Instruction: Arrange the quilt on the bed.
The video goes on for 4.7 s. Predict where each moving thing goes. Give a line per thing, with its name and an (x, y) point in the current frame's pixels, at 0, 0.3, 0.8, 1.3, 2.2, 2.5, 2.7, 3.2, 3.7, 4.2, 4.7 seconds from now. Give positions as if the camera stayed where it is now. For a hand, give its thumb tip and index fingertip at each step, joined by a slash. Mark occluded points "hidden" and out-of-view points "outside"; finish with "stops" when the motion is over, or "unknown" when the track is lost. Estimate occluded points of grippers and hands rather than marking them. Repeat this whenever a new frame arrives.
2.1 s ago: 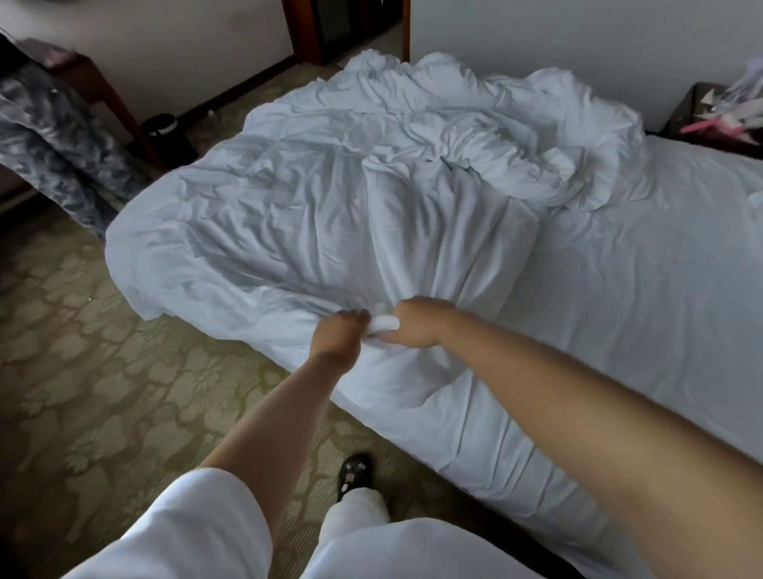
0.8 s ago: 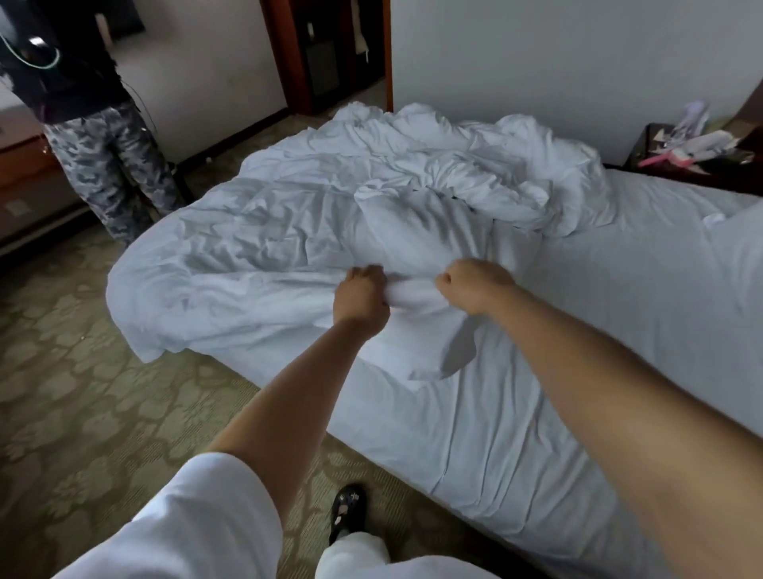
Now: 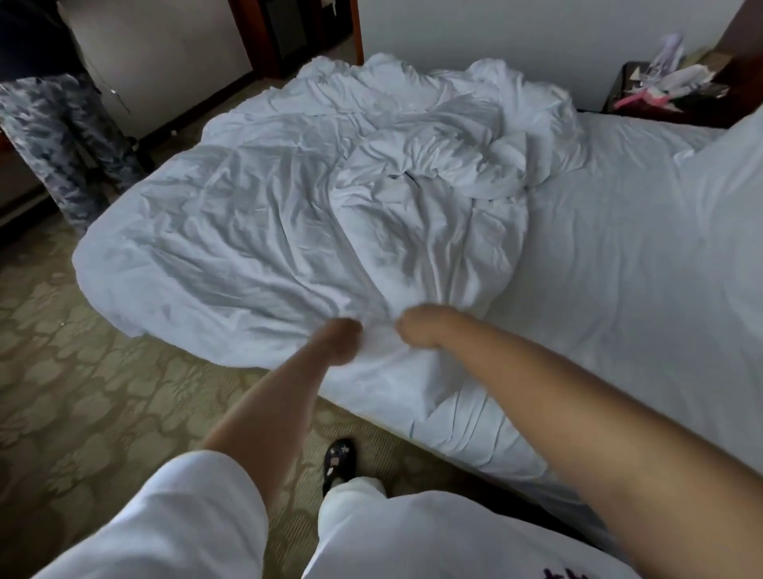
white quilt: (334, 215) (333, 230) (347, 218) (347, 218) (365, 225) (367, 190) (355, 189) (356, 184) (349, 176) (343, 179) (351, 180)
left hand: (346, 323)/(352, 321) (342, 388)/(368, 360) (363, 328)/(383, 313) (407, 282)/(417, 272) (470, 256)/(460, 258) (463, 243)/(470, 244) (472, 234)/(489, 240) (504, 248)/(523, 258) (475, 246)/(481, 217) (427, 217)/(438, 204) (420, 255)/(422, 262)
right hand: (397, 312)/(403, 314) (441, 363)/(441, 364) (447, 313)/(431, 298) (453, 275)/(456, 266) (464, 289)/(473, 294) (457, 293)/(467, 292) (500, 274)/(497, 271) (580, 239)/(606, 261) (506, 261)/(514, 228) (460, 240)/(469, 235) (454, 267)/(468, 259)

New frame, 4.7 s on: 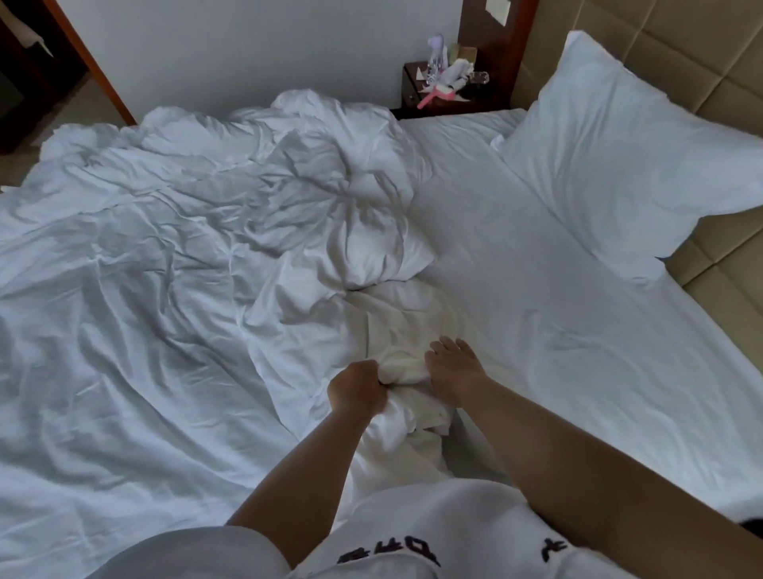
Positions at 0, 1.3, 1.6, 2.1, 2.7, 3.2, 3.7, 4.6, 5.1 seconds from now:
white quilt: (215, 293) (233, 296) (251, 312) (332, 320) (439, 296) (469, 282) (474, 300) (515, 358) (574, 331)
left hand: (377, 374)/(378, 377) (436, 418)/(415, 393) (472, 426)/(434, 363) (598, 277)/(586, 245) (667, 342)/(655, 321) (762, 252)/(748, 237) (696, 396)/(678, 357) (643, 501)/(636, 458) (680, 440)/(681, 422)
right hand: (424, 372)/(427, 349) (452, 384)/(457, 375) (500, 367)/(500, 363) (700, 240)/(693, 231) (756, 344)/outside outside outside outside/(736, 469) (739, 441)/(758, 441)

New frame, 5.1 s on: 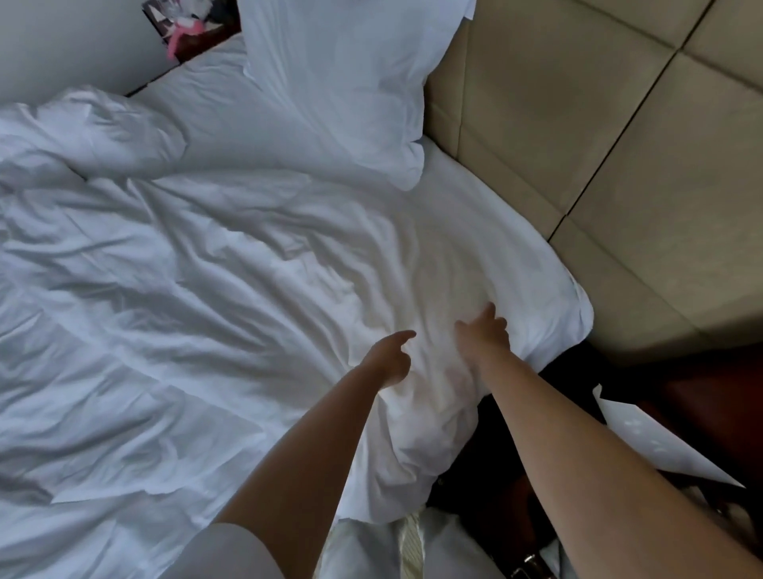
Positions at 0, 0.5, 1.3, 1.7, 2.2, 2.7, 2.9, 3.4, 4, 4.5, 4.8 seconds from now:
white quilt: (191, 328) (191, 328) (223, 304) (207, 313) (230, 303) (400, 225) (380, 256) (270, 303) stops
left hand: (399, 352)/(411, 328) (394, 310)/(395, 293) (390, 280)/(358, 264) (377, 315)/(378, 280) (440, 244)/(445, 239) (585, 214)/(608, 204) (518, 267)/(523, 264) (467, 296)/(473, 282) (415, 305)/(422, 285) (326, 264)/(336, 243) (320, 250)/(327, 230)
right hand: (458, 323)/(487, 310) (433, 323)/(473, 292) (407, 346)/(392, 341) (403, 335)/(435, 284) (533, 270)/(525, 246) (696, 222)/(682, 205) (626, 286)/(619, 276) (554, 310)/(557, 293) (501, 319)/(494, 302) (409, 263)/(403, 247) (373, 235)/(369, 217)

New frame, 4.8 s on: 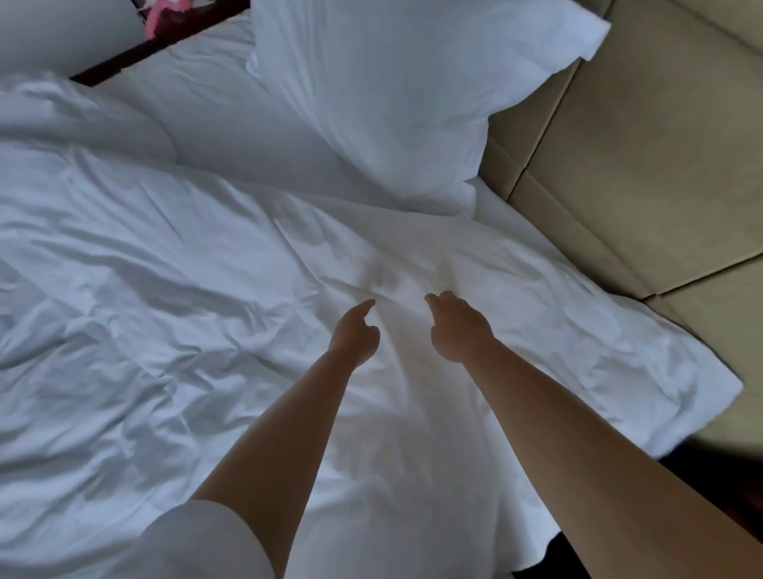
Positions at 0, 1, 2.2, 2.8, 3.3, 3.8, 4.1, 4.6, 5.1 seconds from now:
white quilt: (256, 346) (198, 327) (92, 402) (48, 437) (92, 402) (201, 244) (246, 283) (250, 293) (289, 284)
left hand: (368, 328)/(372, 297) (327, 242)/(337, 216) (237, 389)/(227, 372) (239, 378)/(251, 379) (283, 338)/(273, 309) (365, 125)/(338, 50) (381, 215)/(368, 171) (407, 199)/(378, 181) (437, 171)/(410, 156)
right hand: (438, 316)/(429, 288) (367, 267)/(371, 211) (266, 315)/(276, 297) (281, 369)/(277, 338) (296, 276)/(279, 270) (369, 39)/(367, 1) (425, 169)/(408, 128) (430, 222)/(457, 190) (499, 198)/(499, 162)

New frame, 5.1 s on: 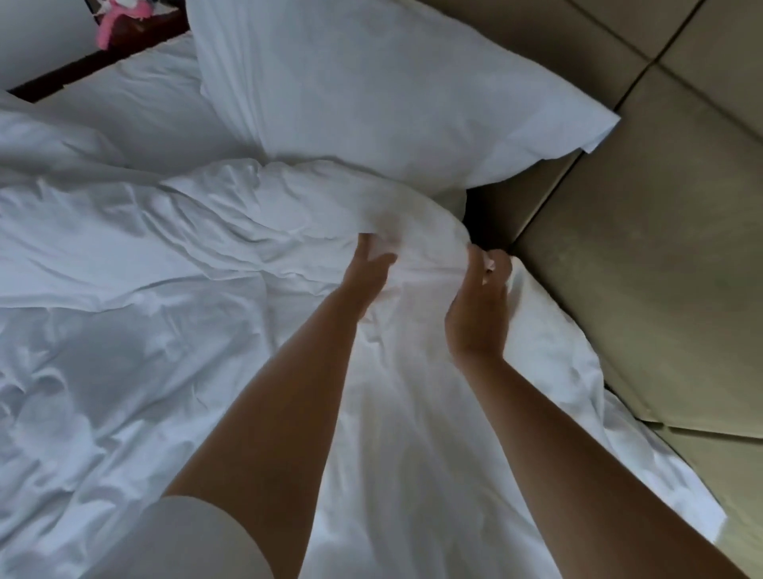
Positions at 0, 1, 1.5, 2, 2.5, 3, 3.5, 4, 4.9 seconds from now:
white quilt: (244, 340) (111, 476) stops
left hand: (398, 257)/(369, 231) (262, 559)/(233, 503) outside outside outside outside outside outside outside
right hand: (473, 296)/(474, 254) (292, 514)/(289, 465) outside outside outside outside outside outside outside

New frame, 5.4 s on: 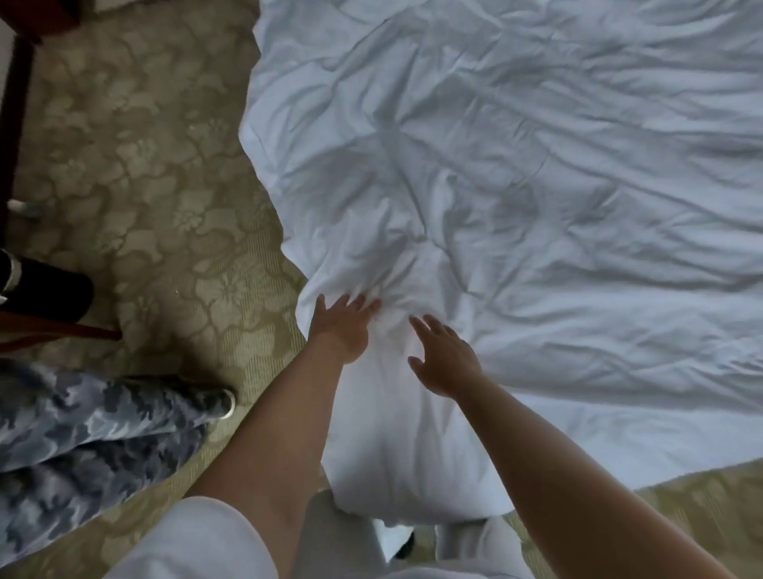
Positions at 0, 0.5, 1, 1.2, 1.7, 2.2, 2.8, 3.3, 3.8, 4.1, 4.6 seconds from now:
white quilt: (507, 227) (507, 227) (507, 227) (507, 227) (507, 227) (507, 227) (507, 227) (507, 227) outside outside outside
left hand: (356, 318)/(377, 290) (320, 257)/(355, 238) (312, 204)/(342, 179) (298, 163)/(319, 136) (296, 55)/(318, 34) outside outside outside outside outside outside
right hand: (409, 353)/(413, 308) (363, 286)/(384, 254) (348, 235)/(366, 213) (340, 190)/(354, 170) (324, 81)/(338, 59) outside outside outside outside outside outside

